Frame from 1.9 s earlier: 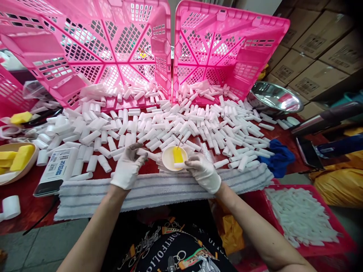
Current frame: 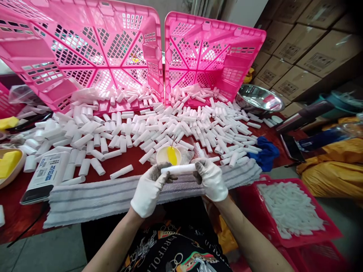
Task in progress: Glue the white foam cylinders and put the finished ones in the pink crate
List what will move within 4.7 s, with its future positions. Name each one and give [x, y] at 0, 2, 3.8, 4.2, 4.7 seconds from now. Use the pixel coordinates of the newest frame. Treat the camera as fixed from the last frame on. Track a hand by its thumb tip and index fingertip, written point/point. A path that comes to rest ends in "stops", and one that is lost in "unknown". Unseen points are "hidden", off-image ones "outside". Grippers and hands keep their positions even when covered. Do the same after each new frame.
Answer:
short white foam cylinder: hidden [123, 157] [190, 186] hidden hidden
white foam cylinder: [121, 172] [121, 172] [121, 172] [121, 172] [164, 152]
left hand: [172, 171]/[171, 166] [129, 156]/[123, 151] [185, 175]/[186, 179] [111, 158]/[119, 155] [131, 155]/[131, 150]
right hand: [194, 162]/[191, 165] [178, 156]/[176, 150] unknown

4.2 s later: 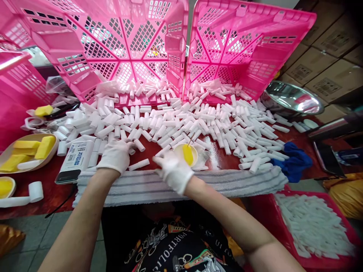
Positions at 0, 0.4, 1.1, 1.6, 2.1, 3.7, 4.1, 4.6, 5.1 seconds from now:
white foam cylinder: [139, 165] [185, 150] [192, 149] [193, 155] hidden hidden hidden hidden hidden
short white foam cylinder: hidden hidden [166, 153] [165, 156] [167, 162] hidden hidden hidden hidden
white foam cylinder: hidden hidden hidden hidden hidden hidden [205, 149] [191, 152] [191, 156]
left hand: [129, 150]/[136, 147] [149, 149]/[149, 144] [167, 154]/[166, 148] [171, 155]/[165, 152] [176, 162]/[171, 156] [151, 149]/[158, 144] [141, 145]/[148, 141] [148, 153]/[150, 146] [151, 151]/[147, 148]
right hand: [158, 168]/[159, 165] [189, 156]/[186, 151] [197, 149]/[196, 147] [195, 158]/[193, 152] unknown

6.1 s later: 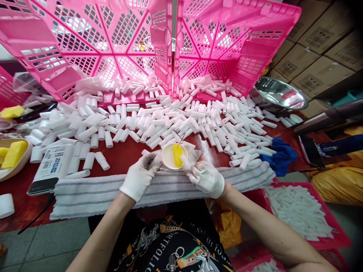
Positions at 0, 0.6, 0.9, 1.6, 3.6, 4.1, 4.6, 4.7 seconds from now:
white foam cylinder: [147, 154] [147, 154] [147, 154] [147, 154] [184, 155] [182, 157] [180, 164] [181, 164]
short white foam cylinder: hidden hidden hidden hidden hidden hidden [135, 146] [138, 154]
left hand: [162, 162]/[159, 157] [161, 164]/[159, 159] [162, 164]/[159, 159] [168, 168]/[164, 159] [150, 134]/[143, 131] [142, 143]/[140, 138] [142, 148]/[137, 140] [145, 153]/[138, 145]
right hand: [190, 176]/[187, 175] [189, 150]/[189, 156] [184, 161]/[184, 151] [196, 154]/[191, 157] [189, 153]/[185, 148] [186, 158]/[184, 150] [185, 166]/[183, 161] [186, 166]/[184, 159]

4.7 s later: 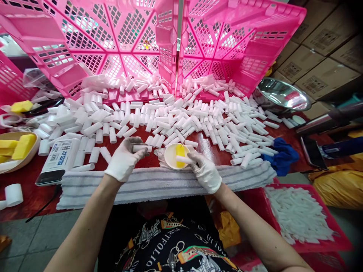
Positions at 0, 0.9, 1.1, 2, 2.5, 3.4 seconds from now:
white foam cylinder: [184, 159] [190, 178] [197, 182] hidden hidden hidden
short white foam cylinder: [142, 149] [179, 178] [190, 181] hidden hidden hidden
white foam cylinder: hidden hidden hidden hidden [203, 153] [183, 155]
left hand: [149, 148]/[142, 140] [181, 170]/[182, 177] [187, 170]/[190, 179] [135, 145]/[141, 144] unknown
right hand: [188, 162]/[187, 156] [194, 168]/[195, 174] [205, 169]/[201, 178] unknown

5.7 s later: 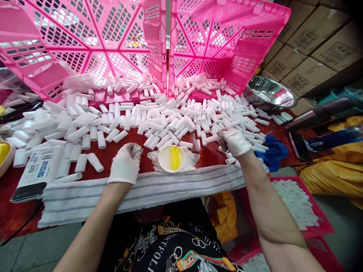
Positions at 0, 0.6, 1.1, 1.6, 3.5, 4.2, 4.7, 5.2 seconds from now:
white foam cylinder: hidden [179, 156] [179, 162] [178, 168] hidden hidden hidden hidden
short white foam cylinder: [136, 150] [154, 156] [155, 156] [152, 159] hidden hidden hidden hidden
left hand: [142, 149]/[138, 145] [158, 156]/[153, 150] [159, 157]/[155, 151] [160, 161]/[156, 154] [146, 143]/[143, 139] [157, 157]/[156, 152] [158, 157]/[155, 153] [157, 162]/[153, 156]

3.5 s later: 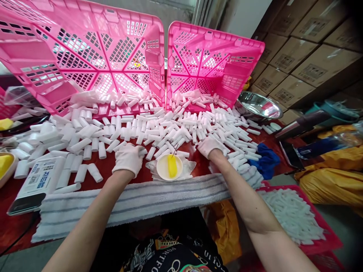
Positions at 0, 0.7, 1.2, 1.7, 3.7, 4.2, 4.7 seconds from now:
white foam cylinder: hidden hidden hidden hidden hidden [185, 161] [176, 163]
short white foam cylinder: hidden hidden hidden hidden [153, 153] [147, 153] [154, 162]
left hand: [145, 153]/[142, 150] [156, 166]/[155, 161] [156, 167]/[154, 163] [155, 172]/[151, 166] [157, 153]/[152, 147] [151, 154]/[146, 149] [158, 164]/[155, 160]
right hand: [196, 136]/[198, 140] [180, 166]/[178, 160] [179, 172]/[177, 168] unknown

